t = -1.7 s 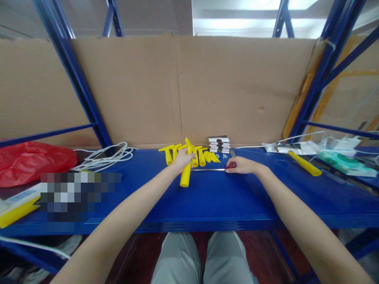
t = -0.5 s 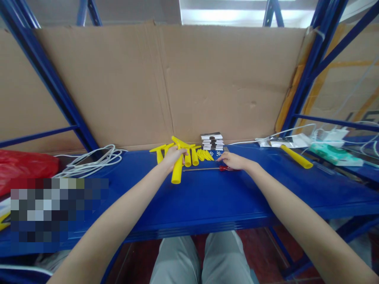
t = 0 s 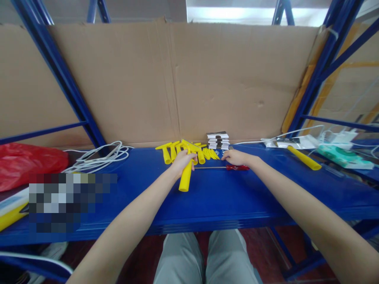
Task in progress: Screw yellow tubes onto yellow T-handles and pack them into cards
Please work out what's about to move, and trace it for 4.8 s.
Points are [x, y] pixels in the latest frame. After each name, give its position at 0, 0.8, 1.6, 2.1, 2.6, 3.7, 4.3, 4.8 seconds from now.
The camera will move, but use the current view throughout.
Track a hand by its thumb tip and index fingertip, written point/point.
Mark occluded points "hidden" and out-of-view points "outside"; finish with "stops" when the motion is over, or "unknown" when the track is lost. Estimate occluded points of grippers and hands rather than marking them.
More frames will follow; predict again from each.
yellow T-handle scraper: [188, 166] [189, 168] [191, 171] [191, 172] [193, 169] [172, 165] [173, 168] [173, 169]
red-handled screwdriver: [224, 167] [224, 167] [224, 167] [224, 167] [224, 167] [221, 167] [219, 165] [217, 154]
metal scraper blade: hidden hidden hidden hidden [202, 143] [179, 141] [185, 144] hidden
left hand: [196, 155]/[196, 157] [199, 157]/[197, 157] [202, 157]/[203, 160] [204, 157]/[203, 157] [202, 155]/[200, 152] [179, 151]/[176, 145] [183, 154]/[181, 149] [184, 155]/[182, 150]
right hand: [228, 159]/[220, 162] [227, 152]/[220, 153] [213, 155]/[204, 151] [213, 153]/[205, 150] [212, 151]/[209, 148] [225, 169]/[230, 166] [223, 169]/[224, 164] [222, 161]/[224, 155]

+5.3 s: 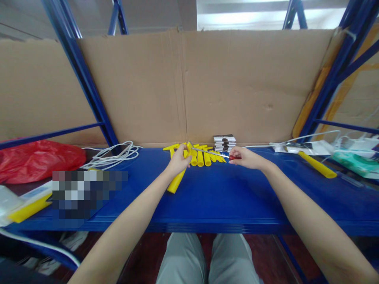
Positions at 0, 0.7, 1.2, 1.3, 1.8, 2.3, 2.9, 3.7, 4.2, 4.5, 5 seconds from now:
right hand: [228, 163]/[231, 157] [227, 159]/[228, 157] [230, 158]/[232, 156] [229, 158]/[233, 157] [231, 155]/[230, 152] [227, 161]/[230, 158] [224, 163]/[230, 162] [222, 161]/[227, 166] [223, 160]/[225, 163] [225, 163]/[227, 160] [226, 163]/[229, 162]

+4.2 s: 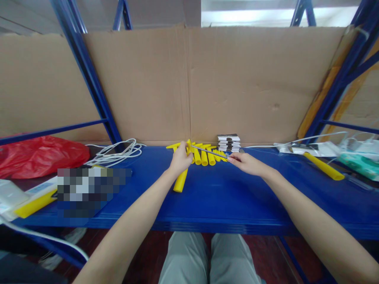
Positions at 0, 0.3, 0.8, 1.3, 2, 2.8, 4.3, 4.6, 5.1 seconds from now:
red-handled screwdriver: [224, 158] [225, 158] [227, 159] [227, 158] [228, 159] [228, 163] [221, 170] [222, 166] [222, 166]
left hand: [190, 154]/[189, 148] [191, 154]/[191, 148] [193, 155]/[193, 149] [193, 155]/[192, 148] [192, 158]/[193, 151] [192, 158]/[193, 151] [194, 159]/[196, 151] stops
right hand: [228, 159]/[229, 163] [229, 163]/[231, 159] [230, 163]/[233, 162] [229, 162]/[232, 164] [231, 165]/[237, 163] [230, 166]/[235, 169] [226, 172]/[223, 170] [204, 157]/[203, 157] [200, 151]/[199, 153]

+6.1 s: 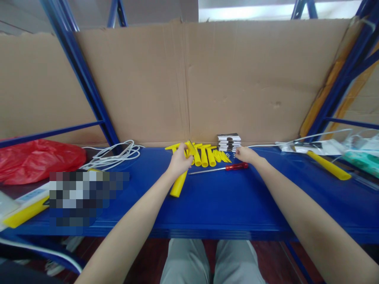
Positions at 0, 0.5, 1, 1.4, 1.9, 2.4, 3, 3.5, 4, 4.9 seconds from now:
yellow T-handle scraper: [182, 171] [182, 170] [183, 170] [193, 170] [212, 166] [226, 163] [194, 153] [188, 161] [191, 160] [192, 163]
metal scraper blade: hidden hidden hidden hidden hidden hidden hidden [200, 136] [207, 142] [210, 144]
left hand: [191, 156]/[190, 150] [193, 156]/[190, 149] [193, 156]/[191, 150] [205, 155]/[202, 149] unknown
right hand: [237, 154]/[235, 156] [238, 154]/[236, 157] [233, 159]/[227, 162] [237, 155]/[230, 156] [244, 148]/[238, 148] [246, 149]/[240, 149] [240, 155]/[231, 155] [237, 155]/[230, 156] [235, 150]/[228, 150] unknown

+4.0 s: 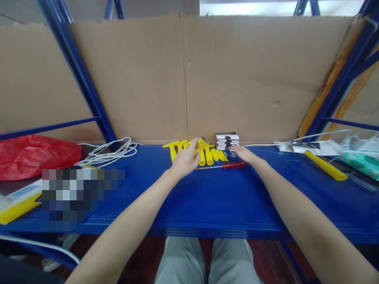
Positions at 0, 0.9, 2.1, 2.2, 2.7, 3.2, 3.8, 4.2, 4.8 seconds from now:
metal scraper blade: [205, 140] [207, 142] [208, 143] [208, 143] [208, 143] [212, 149] [217, 157] stops
left hand: [197, 152]/[199, 139] [200, 155]/[202, 142] [200, 155]/[202, 142] [200, 155]/[202, 142] [200, 155]/[202, 142] [202, 155]/[207, 146] [203, 160]/[211, 154] [204, 161]/[210, 155] [200, 161]/[207, 149]

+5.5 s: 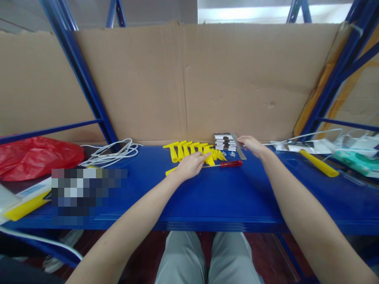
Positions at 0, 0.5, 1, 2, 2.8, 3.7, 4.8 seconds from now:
yellow T-handle scraper: [191, 165] [191, 165] [191, 165] [191, 163] [183, 162] [183, 162] [190, 159]
metal scraper blade: [236, 141] [241, 152] [240, 152] hidden hidden hidden hidden
small yellow plastic clamp plate: [210, 159] [210, 159] [211, 160] [210, 158] [221, 152] [221, 156] hidden
left hand: [202, 161]/[210, 153] [203, 161]/[211, 153] [203, 161]/[211, 154] [201, 161]/[211, 155] [195, 155]/[202, 148] stops
right hand: [236, 142]/[236, 145] [242, 151]/[240, 152] [238, 150]/[240, 153] [214, 153]/[206, 154] [224, 154]/[220, 149] [227, 156]/[220, 157] [208, 153]/[203, 146]

